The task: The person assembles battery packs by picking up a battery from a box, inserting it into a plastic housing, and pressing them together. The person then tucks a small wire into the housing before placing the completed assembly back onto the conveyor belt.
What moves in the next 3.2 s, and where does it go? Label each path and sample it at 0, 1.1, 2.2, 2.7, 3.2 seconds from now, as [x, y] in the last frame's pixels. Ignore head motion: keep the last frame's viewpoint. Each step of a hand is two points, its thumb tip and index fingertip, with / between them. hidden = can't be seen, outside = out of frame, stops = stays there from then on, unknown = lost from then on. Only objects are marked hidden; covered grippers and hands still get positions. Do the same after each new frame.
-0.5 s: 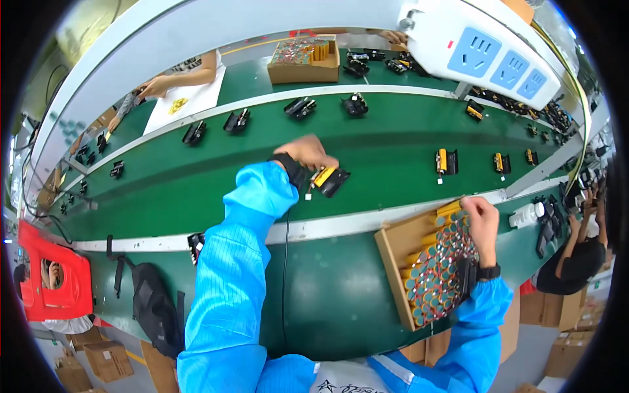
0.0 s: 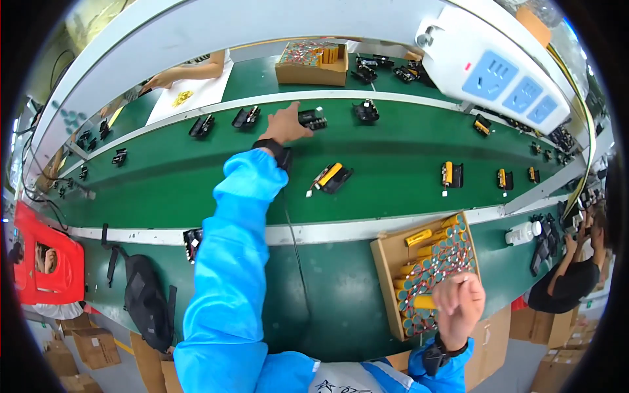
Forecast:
empty black plastic housing: [312, 120] [312, 120] [272, 277] stops
yellow cylindrical battery: [427, 302] hidden [310, 304] stops
left hand: [308, 137]/[294, 110] [299, 311]/[296, 308] [278, 290]/[267, 263] stops
right hand: [468, 280]/[455, 280] [305, 314]/[304, 310] [320, 274]/[312, 276] stops

